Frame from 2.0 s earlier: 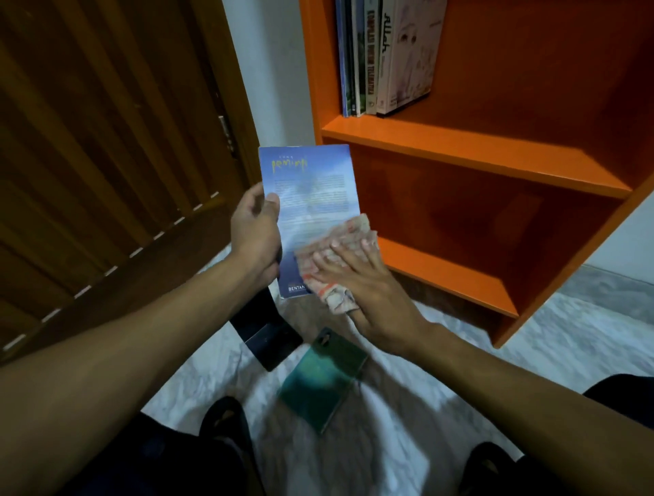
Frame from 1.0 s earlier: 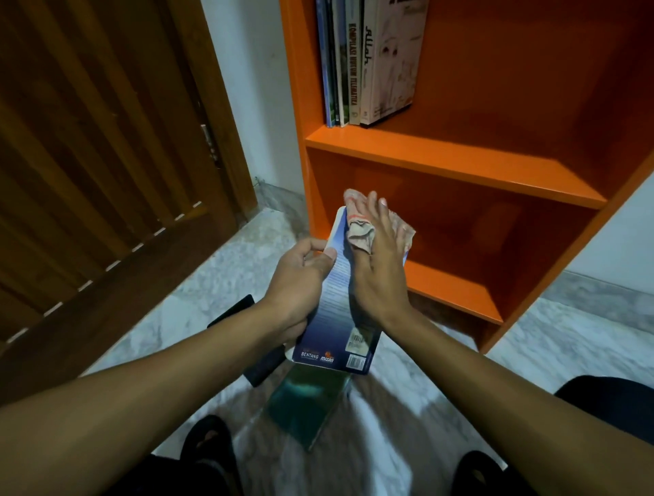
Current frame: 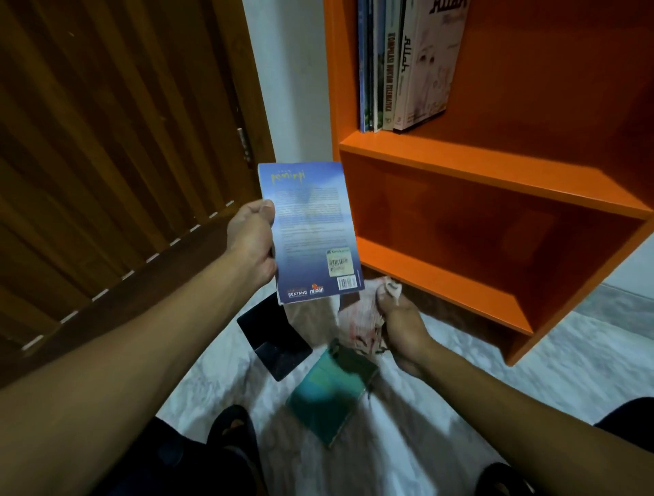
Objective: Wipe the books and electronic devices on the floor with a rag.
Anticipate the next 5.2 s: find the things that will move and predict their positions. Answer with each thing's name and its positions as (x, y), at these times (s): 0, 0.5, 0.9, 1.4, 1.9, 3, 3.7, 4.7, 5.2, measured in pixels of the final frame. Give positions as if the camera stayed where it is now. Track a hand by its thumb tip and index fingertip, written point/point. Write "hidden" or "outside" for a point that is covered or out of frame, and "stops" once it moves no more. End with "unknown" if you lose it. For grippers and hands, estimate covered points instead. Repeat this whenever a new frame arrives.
blue paperback book: (311, 231) (327, 260) (322, 240) (340, 268) (335, 262) (361, 308) (316, 247) (404, 102) (441, 61)
white rag with red stripes: (366, 319) (374, 298) (350, 288) (438, 231) (367, 254) (383, 239) (335, 340) (451, 141) (522, 113)
left hand: (277, 211)/(283, 209) (336, 214)/(298, 190) (329, 244)/(286, 207) (312, 243)/(306, 202) (315, 230)/(308, 196) (353, 255)/(358, 226) (282, 214)/(280, 185) (368, 127)/(363, 121) (420, 99)/(422, 94)
right hand: (381, 289)/(361, 293) (362, 278)/(357, 268) (350, 300)/(342, 265) (465, 211)/(439, 213) (369, 275)/(361, 242) (372, 264)/(371, 224) (339, 300)/(325, 303) (463, 71)/(478, 54) (546, 38)/(563, 31)

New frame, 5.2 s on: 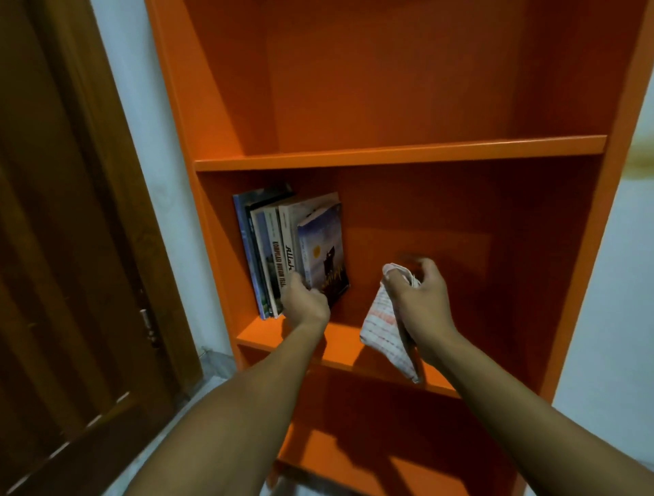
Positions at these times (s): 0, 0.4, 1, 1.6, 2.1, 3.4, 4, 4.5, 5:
white rag with red stripes: (388, 322) (391, 333) (351, 407) outside outside outside outside (317, 436) outside
left hand: (308, 292)/(309, 289) (314, 294)/(300, 281) (291, 335)/(286, 334) outside outside outside/(200, 481) (166, 486)/(176, 479) outside (146, 490)/outside
right hand: (387, 265)/(400, 255) (391, 277)/(404, 264) (341, 355)/(350, 340) outside outside outside outside (316, 458)/(305, 418) outside

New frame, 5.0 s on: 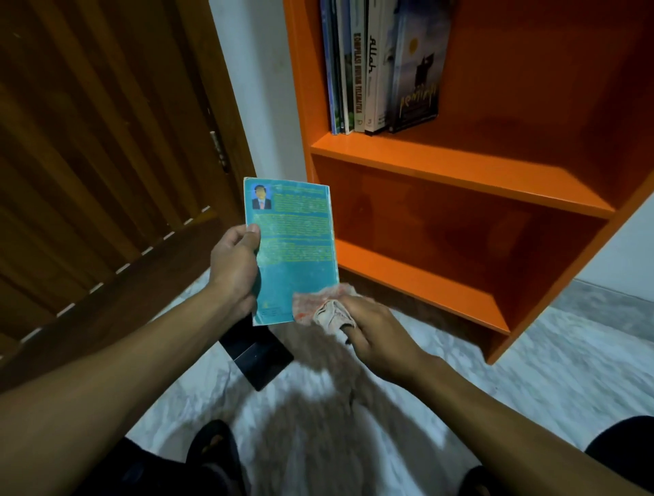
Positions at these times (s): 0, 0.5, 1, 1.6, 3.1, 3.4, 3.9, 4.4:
teal green book: (292, 251) (335, 295) (312, 252) (287, 243) (323, 277) (272, 236) (290, 280) (317, 257)
white rag with red stripes: (323, 310) (396, 205) (309, 280) (350, 306) (363, 230) (313, 281) (360, 247) (308, 277)
left hand: (256, 228)/(268, 234) (321, 251)/(328, 269) (280, 236)/(289, 239) (250, 219)/(264, 219) (299, 230)/(285, 185) (240, 205)/(214, 173) (265, 228)/(263, 196) (282, 219)/(273, 190)
right hand: (344, 320)/(324, 313) (391, 216)/(390, 189) (316, 307)/(297, 263) (365, 277)/(345, 277) (362, 252)/(355, 216) (325, 304)/(305, 271) (371, 222)/(358, 225) (303, 299)/(292, 254)

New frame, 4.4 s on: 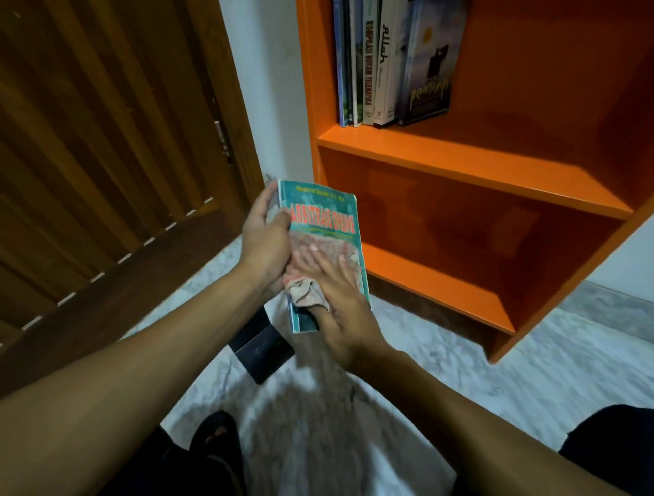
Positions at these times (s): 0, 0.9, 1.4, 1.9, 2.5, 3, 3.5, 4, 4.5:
teal green book: (324, 253) (318, 246) (362, 164) (453, 60) (444, 53) (442, 59) stops
black L-shaped bookend: (261, 346) (261, 346) (261, 346) (261, 346) (261, 346) (261, 346) (261, 346) (244, 321) (282, 261)
white rag with red stripes: (315, 272) (361, 313) (407, 237) (502, 108) (502, 119) (454, 163) (349, 273) (336, 295) (362, 261)
left hand: (289, 212)/(279, 183) (294, 189)/(309, 181) (310, 188)/(318, 173) (416, 92)/(412, 93) (422, 84)/(409, 88) (380, 109)/(373, 111) (232, 307)/(218, 287) (221, 330)/(225, 331) (256, 257)/(262, 268)
right hand: (309, 295)/(298, 249) (349, 265)/(348, 251) (408, 178)/(401, 172) (539, 29)/(545, 21) (521, 59)/(523, 57) (459, 118)/(475, 103) (363, 248)/(351, 259) (347, 269)/(329, 285) (374, 246)/(360, 251)

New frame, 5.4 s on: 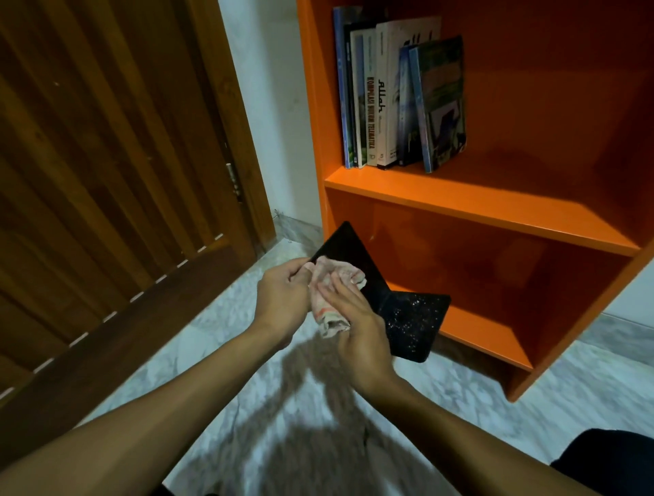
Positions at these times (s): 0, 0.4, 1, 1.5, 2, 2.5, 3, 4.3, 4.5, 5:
black L-shaped bookend: (378, 297) (323, 278) (365, 277) (314, 302) (341, 292) (326, 313) (310, 302) (330, 310) (318, 306) (318, 292)
white rag with red stripes: (333, 292) (341, 302) (332, 298) (374, 272) (355, 329) (285, 414) (347, 329) (375, 326) (362, 320) (369, 299)
left hand: (308, 264)/(326, 268) (281, 255)/(292, 248) (297, 241)/(309, 232) (278, 250)/(287, 246) (310, 250)/(319, 247) (302, 256)/(309, 254) (285, 244)/(291, 238) (332, 252)/(296, 218) (318, 250)/(287, 222) (288, 257)/(290, 252)
right hand: (340, 325)/(323, 281) (331, 283)/(323, 293) (332, 330)/(322, 278) (375, 278)/(365, 268) (342, 350)/(341, 317) (285, 410)/(281, 401) (364, 341)/(339, 319) (376, 310)/(349, 308) (363, 305)/(349, 293) (369, 291)/(357, 293)

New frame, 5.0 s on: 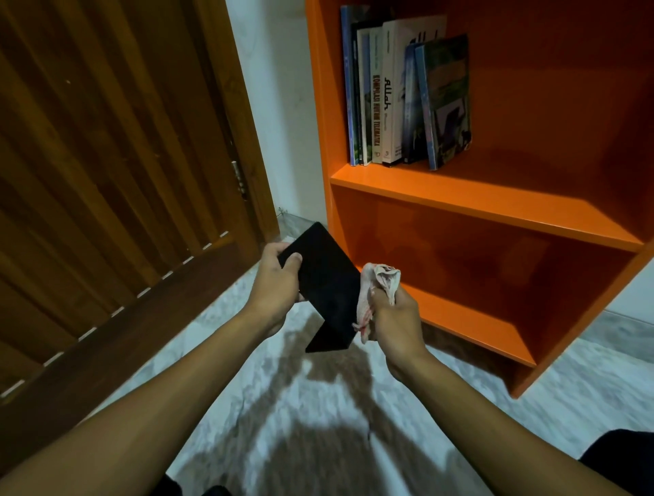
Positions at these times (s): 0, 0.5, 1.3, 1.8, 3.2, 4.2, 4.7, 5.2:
black L-shaped bookend: (327, 284) (343, 330) (305, 274) (325, 326) (331, 314) (336, 287) (320, 312) (313, 298)
white rag with red stripes: (375, 294) (366, 277) (342, 338) (340, 293) (386, 307) (336, 341) (384, 283) (339, 339)
left hand: (295, 252)/(297, 247) (328, 269)/(346, 271) (252, 232)/(269, 235) (306, 258)/(317, 268) (309, 286)/(325, 268) (307, 278)/(310, 258) (289, 281)/(302, 269) (283, 279)/(294, 264)
right hand: (375, 286)/(363, 287) (357, 304)/(343, 261) (359, 339)/(346, 334) (361, 315)/(337, 276) (399, 282)/(387, 285) (347, 367)/(308, 337) (396, 277)/(376, 248) (357, 352)/(324, 323)

